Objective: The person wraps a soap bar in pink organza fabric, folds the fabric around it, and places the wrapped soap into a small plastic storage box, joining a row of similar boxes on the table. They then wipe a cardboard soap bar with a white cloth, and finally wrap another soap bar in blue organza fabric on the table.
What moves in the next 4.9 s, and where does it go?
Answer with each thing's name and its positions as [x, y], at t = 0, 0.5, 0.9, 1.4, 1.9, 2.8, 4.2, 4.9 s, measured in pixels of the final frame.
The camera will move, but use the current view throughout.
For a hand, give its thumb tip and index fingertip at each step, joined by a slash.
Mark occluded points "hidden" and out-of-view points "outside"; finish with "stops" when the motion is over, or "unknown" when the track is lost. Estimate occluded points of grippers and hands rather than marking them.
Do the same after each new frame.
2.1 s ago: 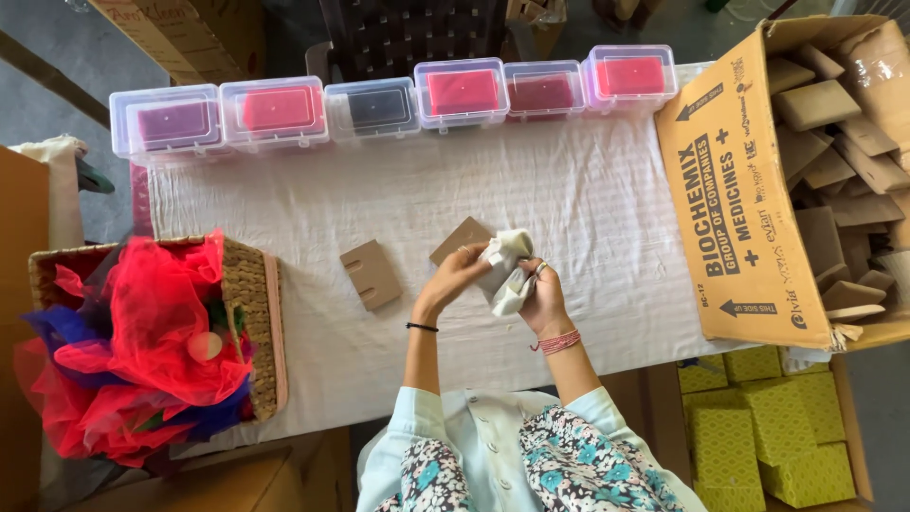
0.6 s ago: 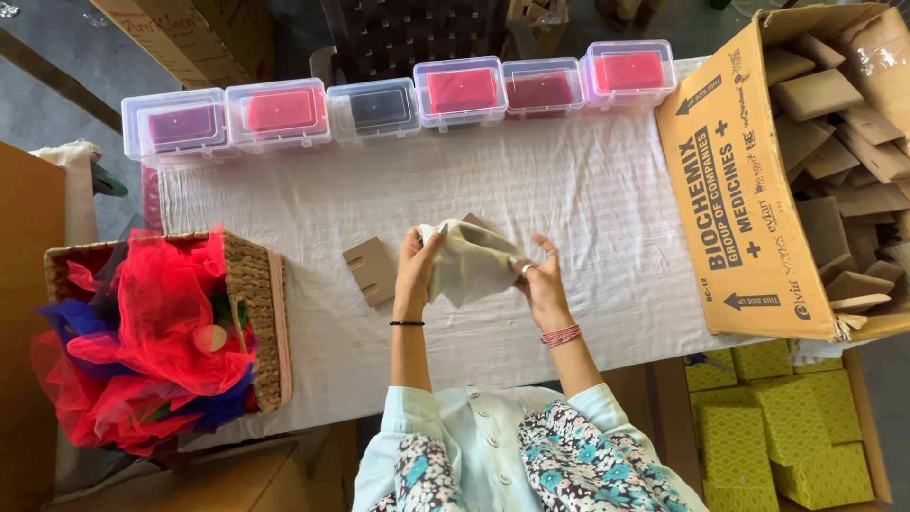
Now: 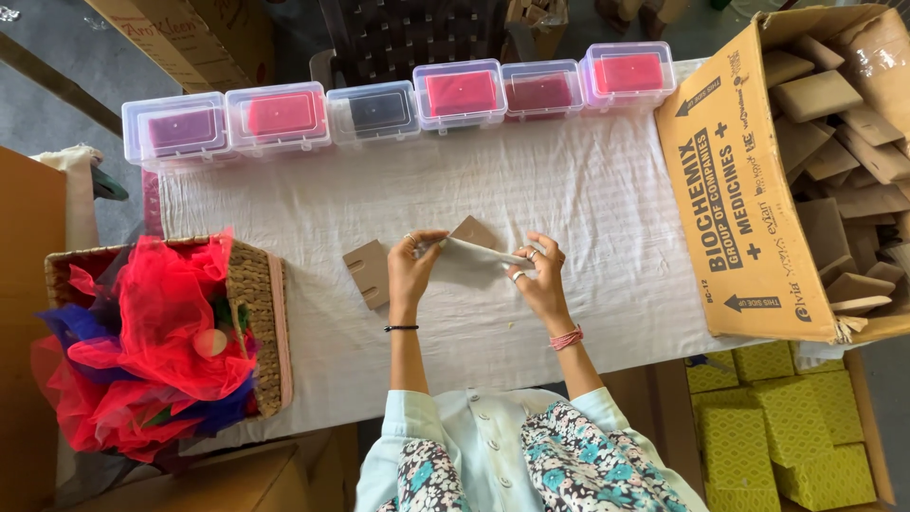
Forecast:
white cloth: [479, 255] [489, 270] [525, 286] [483, 239] [477, 205] [485, 206] [474, 220] [459, 215]
brown cardboard soap bar: [469, 238] [469, 238] [468, 243] [462, 221] [472, 257] [470, 239] [462, 240] [450, 256]
left hand: [445, 244]/[444, 230] [469, 243]/[467, 240] [476, 273]/[458, 237] [452, 238]/[475, 225] [452, 236]/[482, 227] [446, 232]/[466, 230] [447, 231]/[471, 225] [420, 234]/[462, 223]
right hand: [511, 267]/[514, 260] [499, 287]/[493, 273] [544, 265]/[528, 259] [480, 274]/[463, 244] [484, 227]/[480, 209] [495, 238]/[483, 219] [477, 246]/[467, 224] [462, 258]/[449, 246]

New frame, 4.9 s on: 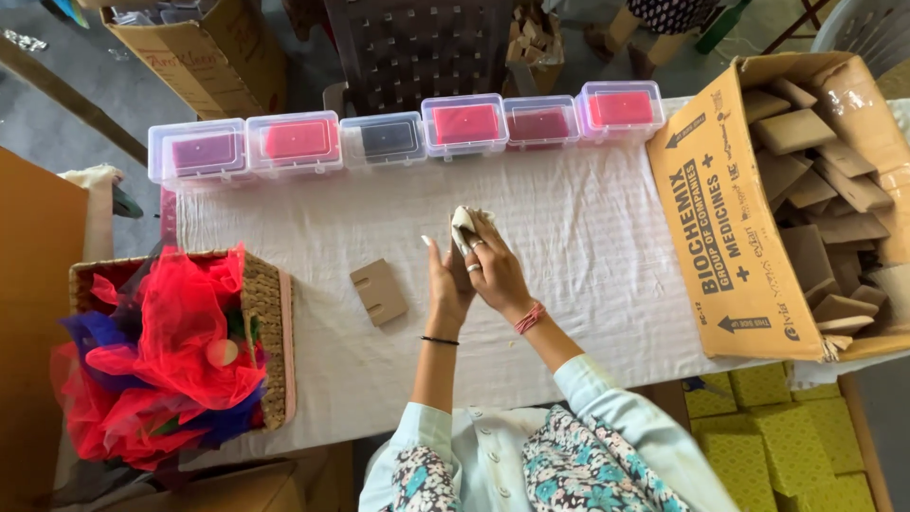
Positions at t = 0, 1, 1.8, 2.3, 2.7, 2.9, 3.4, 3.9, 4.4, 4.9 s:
white cloth: [465, 228] [459, 269] [490, 209] [477, 263] [473, 257] [458, 249] [458, 243] [484, 222] [467, 256] [473, 276]
brown cardboard soap bar: [458, 260] [453, 244] [480, 257] [441, 246] [450, 244] [449, 228] [450, 233] [482, 273] [456, 244] [449, 249]
left hand: [427, 246]/[466, 237] [404, 244]/[458, 231] [468, 242]/[478, 235] [429, 242]/[418, 230] [442, 247]/[437, 232] [433, 238]/[453, 222] [418, 243]/[454, 229] [467, 252]/[488, 252] [434, 248]/[461, 243] [431, 248]/[428, 241]
right hand: [467, 268]/[455, 257] [471, 296]/[464, 288] [495, 222]/[488, 217] [484, 274]/[474, 263] [479, 267]/[470, 260] [467, 274]/[458, 252] [456, 279]/[437, 253] [493, 239]/[490, 226] [482, 278]/[476, 269] [482, 284]/[478, 268]

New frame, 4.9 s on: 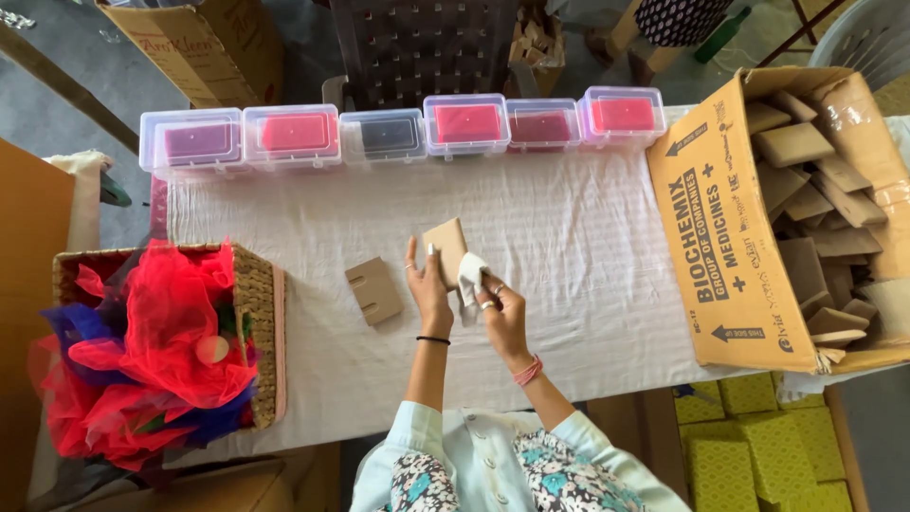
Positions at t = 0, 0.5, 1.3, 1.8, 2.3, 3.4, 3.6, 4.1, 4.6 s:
white cloth: [471, 280] [495, 228] [460, 242] [463, 230] [451, 265] [475, 223] [459, 235] [462, 269] [470, 245]
brown cardboard soap bar: [446, 252] [477, 253] [440, 236] [448, 259] [438, 246] [466, 262] [457, 266] [431, 259] [442, 253]
left hand: [429, 251]/[425, 243] [453, 252]/[481, 246] [434, 257]/[454, 243] [433, 257]/[458, 245] [414, 251]/[445, 240] [436, 249]/[462, 238] [433, 246]/[456, 233] [403, 255]/[439, 233] [419, 246]/[440, 247]
right hand: [480, 289]/[476, 272] [507, 253]/[495, 237] [469, 280]/[449, 270] [477, 266]/[460, 249] [469, 294]/[453, 271] [485, 260]/[470, 227] [480, 259]/[459, 239] [476, 292]/[462, 285] [472, 254]/[467, 240]

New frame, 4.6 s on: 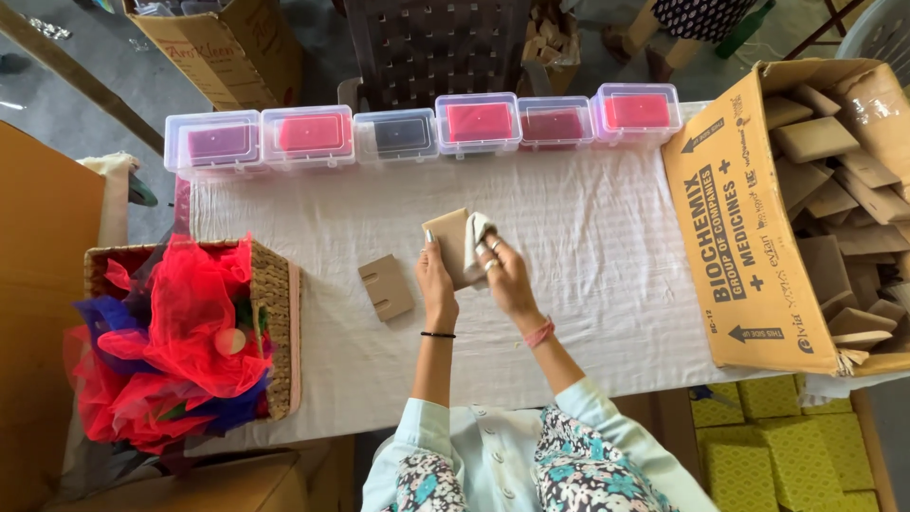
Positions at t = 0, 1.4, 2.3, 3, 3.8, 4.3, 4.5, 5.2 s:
white cloth: [478, 239] [509, 296] [527, 274] [551, 263] [477, 240] [480, 264] [497, 260] [500, 236]
brown cardboard soap bar: [451, 247] [487, 261] [468, 267] [506, 287] [471, 279] [462, 262] [479, 264] [485, 277]
notched brown cardboard piece: [385, 287] [438, 255] [440, 233] [474, 269] hidden hidden hidden hidden
left hand: [428, 240]/[449, 242] [429, 249]/[426, 248] [458, 248]/[463, 226] [453, 243]/[490, 266] [456, 252]/[481, 247] [445, 242]/[450, 235] [451, 244]/[457, 236] [475, 251]/[500, 254]
right hand: [480, 249]/[475, 234] [512, 281]/[498, 279] [535, 270]/[534, 263] [545, 264]/[536, 258] [481, 272]/[473, 246] [476, 284]/[479, 257] [492, 276]/[493, 250] [507, 275]/[491, 257]

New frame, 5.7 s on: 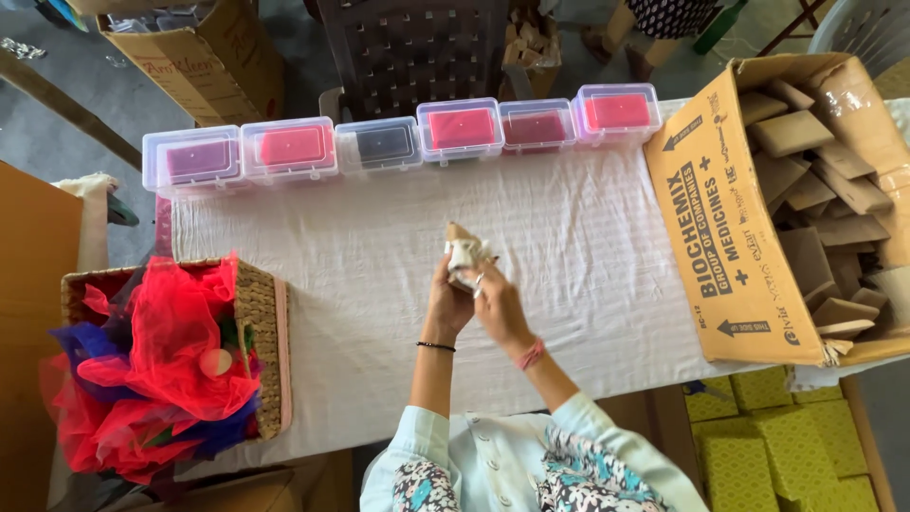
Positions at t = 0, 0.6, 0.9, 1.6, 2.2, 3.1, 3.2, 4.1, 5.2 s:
white cloth: [466, 260] [503, 246] [494, 269] [478, 262] [479, 260] [583, 213] stops
brown cardboard soap bar: [458, 242] [453, 263] [454, 260] [458, 251] [460, 251] [422, 269] [427, 269] [413, 279] [413, 279]
blue organza fabric: [85, 344] [85, 344] [85, 344] [85, 344] [85, 344] [85, 344] [85, 344] [85, 344] [61, 381]
left hand: [449, 250]/[478, 246] [433, 257]/[466, 247] [434, 255]/[455, 244] [449, 254]/[449, 237] [454, 255]/[458, 239] [441, 285]/[413, 259] [450, 283]/[416, 257] [281, 415]/[228, 415] [234, 358]/[173, 362]
right hand: [485, 287]/[464, 268] [517, 261]/[504, 235] [496, 287]/[489, 266] [469, 282]/[473, 262] [471, 280]/[475, 261] [573, 314]/[573, 299] [563, 327]/[567, 309] [559, 321]/[565, 303] [108, 391]/[81, 383]

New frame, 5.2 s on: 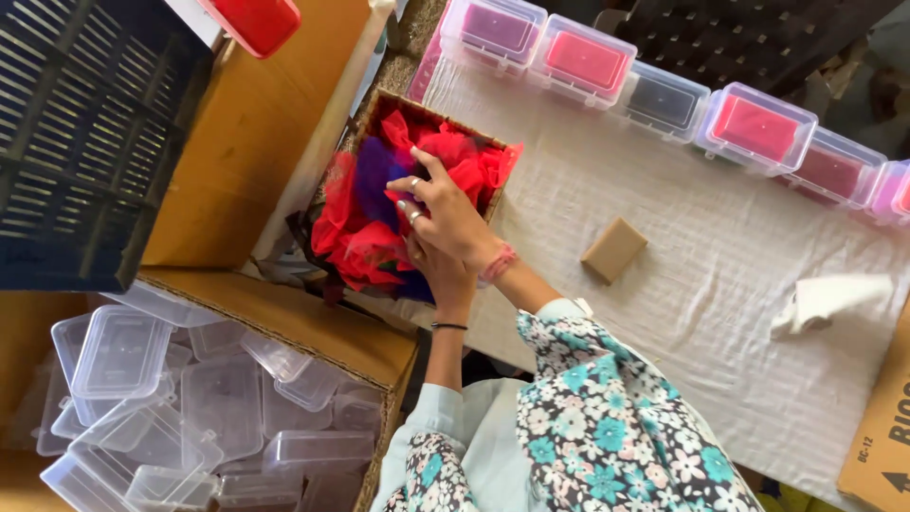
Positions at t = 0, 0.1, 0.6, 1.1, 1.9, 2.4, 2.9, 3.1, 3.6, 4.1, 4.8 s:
blue organza fabric: [380, 178] [376, 177] [399, 195] [559, 231] [683, 329] [642, 313] [628, 287] [646, 282] [643, 278] [659, 291] [678, 295]
left hand: [466, 235]/[429, 209] [468, 237]/[427, 214] [464, 233]/[433, 208] [455, 233]/[425, 216] [674, 352]/[674, 303] [621, 257]/[622, 265] [601, 229]/[600, 240] [594, 253]/[591, 264] [594, 307]/[596, 309] [609, 318]/[604, 309] [674, 301]/[676, 246]
right hand: [405, 207]/[392, 188] [400, 201]/[392, 181] [447, 204]/[433, 187] [695, 246]/[692, 247] [754, 314]/[747, 309] [749, 302]/[729, 300] [668, 307]/[671, 302] [722, 276]/[716, 270] [692, 293]/[690, 292] [685, 312]/[691, 316] [702, 334]/[737, 332]

